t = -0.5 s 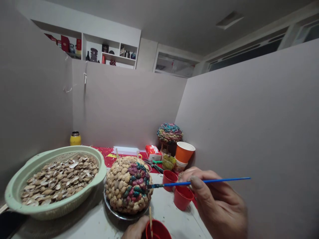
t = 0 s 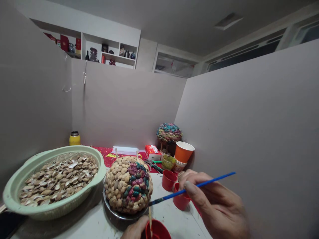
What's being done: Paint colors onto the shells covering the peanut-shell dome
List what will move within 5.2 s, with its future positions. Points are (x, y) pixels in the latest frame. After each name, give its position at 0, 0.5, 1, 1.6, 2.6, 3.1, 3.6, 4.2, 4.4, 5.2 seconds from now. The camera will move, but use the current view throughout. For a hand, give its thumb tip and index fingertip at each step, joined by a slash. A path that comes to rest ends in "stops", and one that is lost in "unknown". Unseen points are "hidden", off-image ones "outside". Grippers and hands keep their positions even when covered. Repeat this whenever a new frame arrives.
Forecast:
blue paintbrush: (192, 188) (193, 176) (190, 211) (176, 228) (184, 209) (179, 208) (178, 209) (177, 207) (176, 194) (161, 172)
right hand: (186, 183)/(185, 192) (188, 173)/(183, 181) (183, 207)/(185, 216) (171, 225)/(176, 236) (179, 205)/(183, 212) (176, 198)/(178, 205) (175, 199)/(178, 207) (177, 190)/(179, 202) (177, 177)/(181, 190) (158, 168)/(158, 173)

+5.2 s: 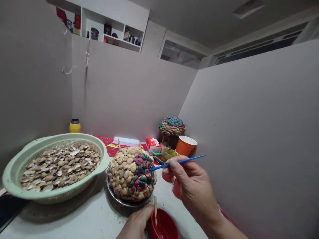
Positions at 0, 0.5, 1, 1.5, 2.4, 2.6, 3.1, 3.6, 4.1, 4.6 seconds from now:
blue paintbrush: (172, 164) (170, 166) (173, 211) (173, 213) (171, 181) (169, 173) (170, 179) (171, 167) (174, 177) (181, 192)
left hand: outside/(164, 221) outside/(162, 226) outside/(165, 222) outside/(167, 228) outside/(163, 225) outside/(164, 223) outside/(162, 224) outside/(161, 229) outside/(163, 223) outside/(163, 222)
right hand: (170, 160)/(168, 164) (162, 166)/(161, 169) (159, 198)/(152, 200) (162, 209)/(156, 213) (163, 178)/(161, 183) (161, 172)/(159, 175) (162, 177)/(160, 181) (163, 166)/(162, 170) (163, 174)/(162, 177) (165, 187)/(161, 189)

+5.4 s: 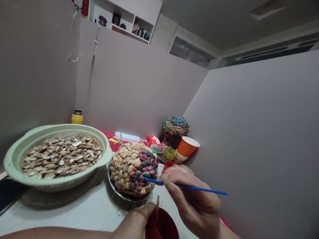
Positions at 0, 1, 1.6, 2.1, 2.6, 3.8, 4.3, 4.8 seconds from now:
blue paintbrush: (182, 186) (190, 176) (198, 209) (187, 220) (190, 213) (173, 161) (170, 160) (175, 164)
right hand: (166, 183)/(163, 187) (178, 174)/(176, 177) (192, 208)/(196, 219) (180, 219)/(185, 227) (187, 210)/(191, 222) (173, 156)/(171, 161) (169, 154)/(168, 160) (170, 162)/(167, 167)

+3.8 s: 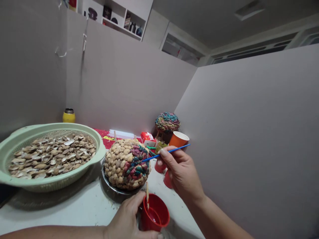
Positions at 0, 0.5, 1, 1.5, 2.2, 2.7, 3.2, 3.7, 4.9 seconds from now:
blue paintbrush: (162, 154) (160, 153) (164, 157) (169, 152) (168, 153) (170, 153) (194, 157) (244, 178) (196, 170)
red paint cup with wooden stick: (155, 213) (154, 212) (155, 213) (155, 214) (155, 214) (155, 213) (155, 210) (166, 213) (167, 174)
red cup of dark paint: (168, 180) (168, 180) (168, 180) (168, 180) (168, 180) (168, 180) (168, 180) (168, 180) (182, 176)
left hand: outside/(153, 209) (157, 238)/(155, 209) outside/(154, 211) outside/(155, 209) outside/(155, 210) (157, 238)/(153, 208) (159, 234)/(152, 202) (165, 228)/(154, 195) (169, 174)/(164, 171)
right hand: (162, 149)/(161, 155) (159, 148)/(158, 153) (159, 155)/(157, 160) (162, 149)/(161, 154) (166, 151)/(164, 153) (168, 152)/(165, 153) (194, 156)/(189, 155) (229, 175)/(228, 165) (186, 183)/(191, 162)

